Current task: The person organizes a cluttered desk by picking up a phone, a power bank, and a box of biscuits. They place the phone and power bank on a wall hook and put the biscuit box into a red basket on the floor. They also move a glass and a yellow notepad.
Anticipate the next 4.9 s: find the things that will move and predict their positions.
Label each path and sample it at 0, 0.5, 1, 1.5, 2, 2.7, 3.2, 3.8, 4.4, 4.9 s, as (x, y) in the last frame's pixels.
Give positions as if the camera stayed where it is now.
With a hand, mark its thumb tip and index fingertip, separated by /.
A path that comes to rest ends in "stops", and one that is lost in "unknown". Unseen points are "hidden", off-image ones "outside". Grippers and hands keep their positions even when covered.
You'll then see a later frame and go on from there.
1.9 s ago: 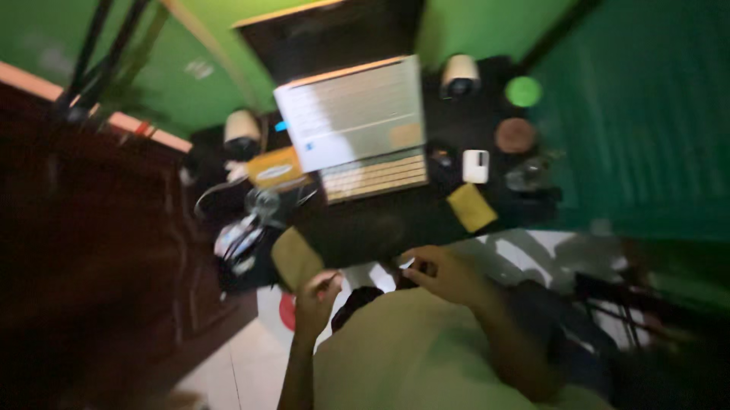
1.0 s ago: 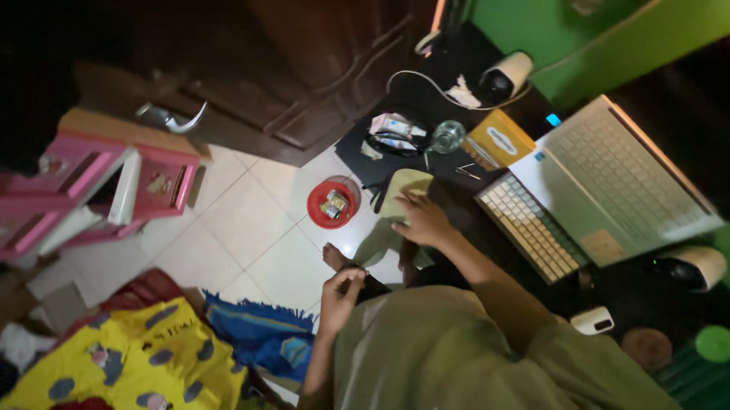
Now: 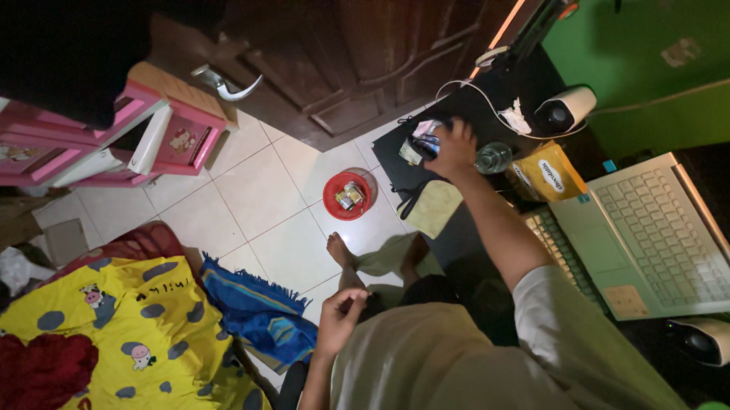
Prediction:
black zip pouch: (431, 139) (445, 135) (431, 163) (419, 198) (413, 201) (407, 199) (411, 203) (402, 199) (445, 164) (615, 18)
small pale green bottle with white cap: hidden hidden hidden hidden hidden (423, 194) (430, 210) (417, 234) (498, 173) hidden
left hand: (364, 294)/(366, 298) (370, 280)/(372, 284) (410, 209)/(389, 173) (400, 191)/(414, 166) (392, 183)/(423, 176) (383, 187)/(410, 184) (397, 192)/(415, 187) (413, 198)/(412, 176) (454, 128)/(469, 134) outside
right hand: (427, 165)/(435, 131) (441, 163)/(453, 129) (422, 197)/(449, 162) (412, 225)/(434, 195) (424, 221)/(433, 201) (410, 221)/(430, 207) (415, 230)/(441, 217) (415, 249)/(418, 228) (505, 201)/(519, 179) unknown

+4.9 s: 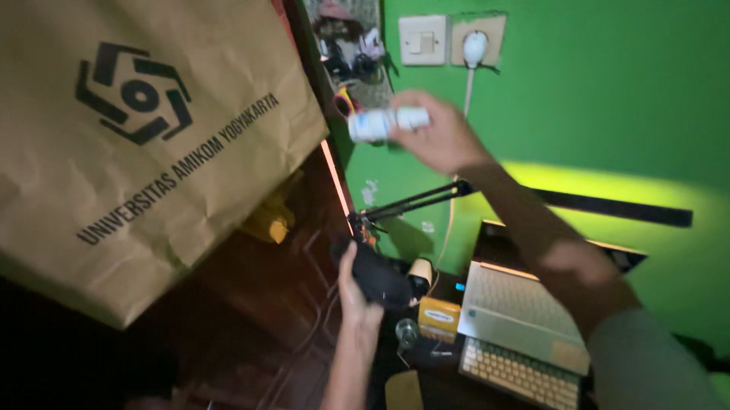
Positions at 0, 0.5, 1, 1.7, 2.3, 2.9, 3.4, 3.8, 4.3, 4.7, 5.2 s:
black zip pouch: (376, 274) (366, 226) (359, 238) (407, 326) outside outside outside outside outside outside outside
small pale green bottle with white cap: (386, 123) (332, 37) hidden hidden hidden hidden hidden hidden hidden hidden hidden
left hand: (352, 245)/(366, 245) (349, 197)/(359, 199) (344, 212)/(354, 213) (421, 315)/(396, 294) outside outside outside outside outside outside outside
right hand: (392, 135)/(391, 110) (339, 45)/(337, 30) (352, 47)/(352, 21) (438, 360)/(432, 312) outside outside outside outside outside outside outside

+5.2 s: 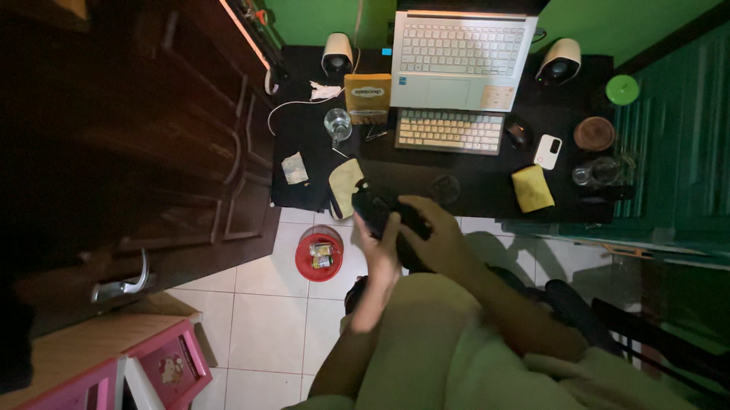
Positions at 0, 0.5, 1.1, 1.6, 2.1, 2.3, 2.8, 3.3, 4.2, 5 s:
black zip pouch: (389, 220) (387, 217) (350, 217) (357, 214) (392, 221) (392, 220) (393, 231) (402, 246) (459, 200) (514, 73)
left hand: (399, 217)/(369, 196) (404, 220)/(373, 191) (332, 207)/(344, 199) (361, 209)/(323, 198) (419, 238)/(379, 194) (412, 235)/(380, 191) (403, 249)/(385, 204) (417, 258)/(408, 229) (489, 206)/(456, 160) (538, 53)/(529, 47)
right hand: (404, 230)/(405, 201) (406, 254)/(415, 196) (399, 243)/(392, 239) (401, 240)/(400, 248) (419, 218)/(418, 230) (420, 217)/(418, 230) (418, 224)/(420, 240) (414, 223)/(417, 235) (467, 176)/(462, 172) (502, 65)/(500, 55)

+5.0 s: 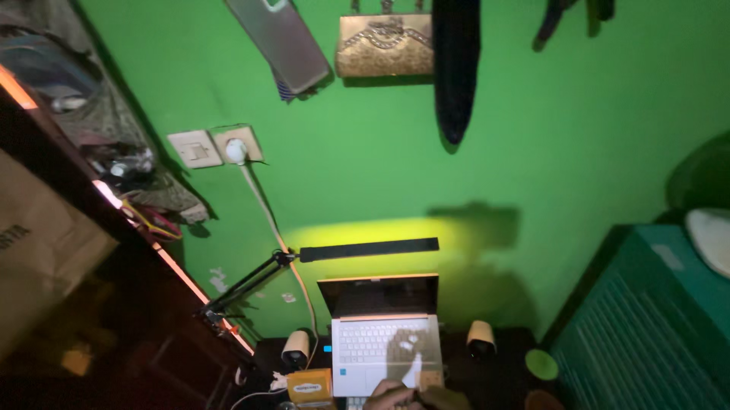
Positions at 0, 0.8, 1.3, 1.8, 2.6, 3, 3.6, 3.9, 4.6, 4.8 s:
black zip pouch: (413, 403) (392, 370) (328, 234) (347, 67) (348, 48) hidden hidden hidden hidden hidden
left hand: (424, 388)/(417, 382) (373, 362)/(372, 347) (337, 359)/(334, 346) (328, 351)/(325, 342) (320, 345)/(318, 341) outside outside outside outside outside
right hand: (404, 394)/(402, 383) (390, 342)/(390, 334) (337, 172)/(335, 168) outside outside (392, 226)/(386, 232) outside outside outside outside

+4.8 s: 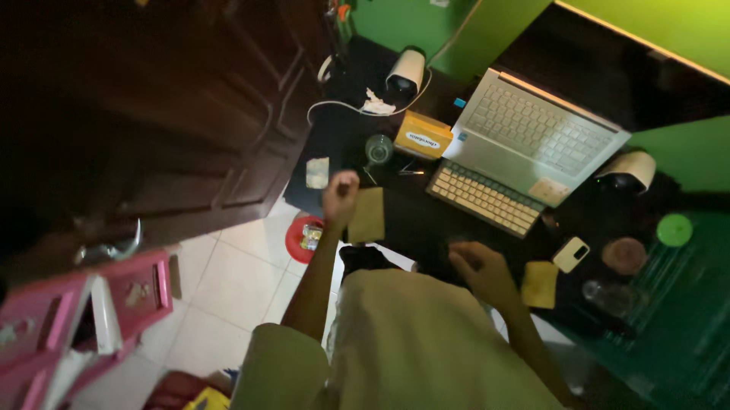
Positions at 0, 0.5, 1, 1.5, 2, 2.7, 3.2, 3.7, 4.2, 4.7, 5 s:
crumpled white tissue: (376, 104) (384, 94) (358, 96) (384, 258) (372, 272) (300, 251) (307, 234) stops
white cotton swab: (370, 175) (370, 175) (370, 175) (370, 175) (370, 175) (370, 175) (370, 175) (370, 175) (352, 167) (322, 267) (304, 263)
flat beige pouch with dark strap: (366, 214) (366, 214) (366, 214) (366, 214) (366, 214) (366, 214) (358, 200) (390, 201) (404, 201) stops
left hand: (357, 177)/(354, 173) (386, 98)/(385, 86) (348, 108)/(346, 106) (371, 278)/(368, 273) (354, 305)/(351, 297) (272, 276)/(267, 278) (302, 277)/(302, 271) (332, 269)/(333, 265) (337, 305)/(339, 301) (330, 271)/(332, 267) (306, 264)/(287, 268)
right hand: (453, 259)/(454, 248) (435, 264)/(442, 257) (429, 263)/(434, 254) (372, 280)/(373, 271) (356, 312)/(346, 287) (345, 309)/(350, 279) (343, 244)/(342, 212) (375, 214)/(382, 209) (356, 179)/(361, 170) (333, 272)/(333, 262) (315, 270)/(317, 259)

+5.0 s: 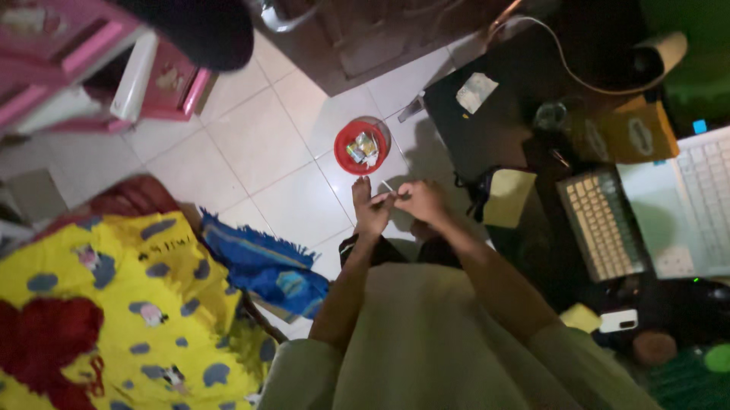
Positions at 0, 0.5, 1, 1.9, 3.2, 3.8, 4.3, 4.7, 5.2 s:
white cotton swab: (388, 187) (369, 161) hidden hidden hidden hidden hidden hidden hidden
tiny yellowish scrap: (465, 116) (465, 116) (465, 116) (455, 132) hidden hidden hidden hidden hidden
left hand: (391, 189)/(371, 178) (364, 174)/(367, 178) (348, 202)/(350, 204) (383, 197)/(388, 196) (408, 135)/(415, 129) (486, 219)/(484, 219) (545, 279)/(535, 275) (569, 289)/(565, 279) (539, 264)/(539, 263)
right hand: (391, 200)/(398, 192) (428, 190)/(432, 186) (470, 127)/(478, 117) (444, 132)/(449, 128) (425, 240)/(428, 237) (518, 313)/(521, 310) (605, 376)/(606, 373) (615, 366)/(616, 362) (662, 373)/(691, 375)

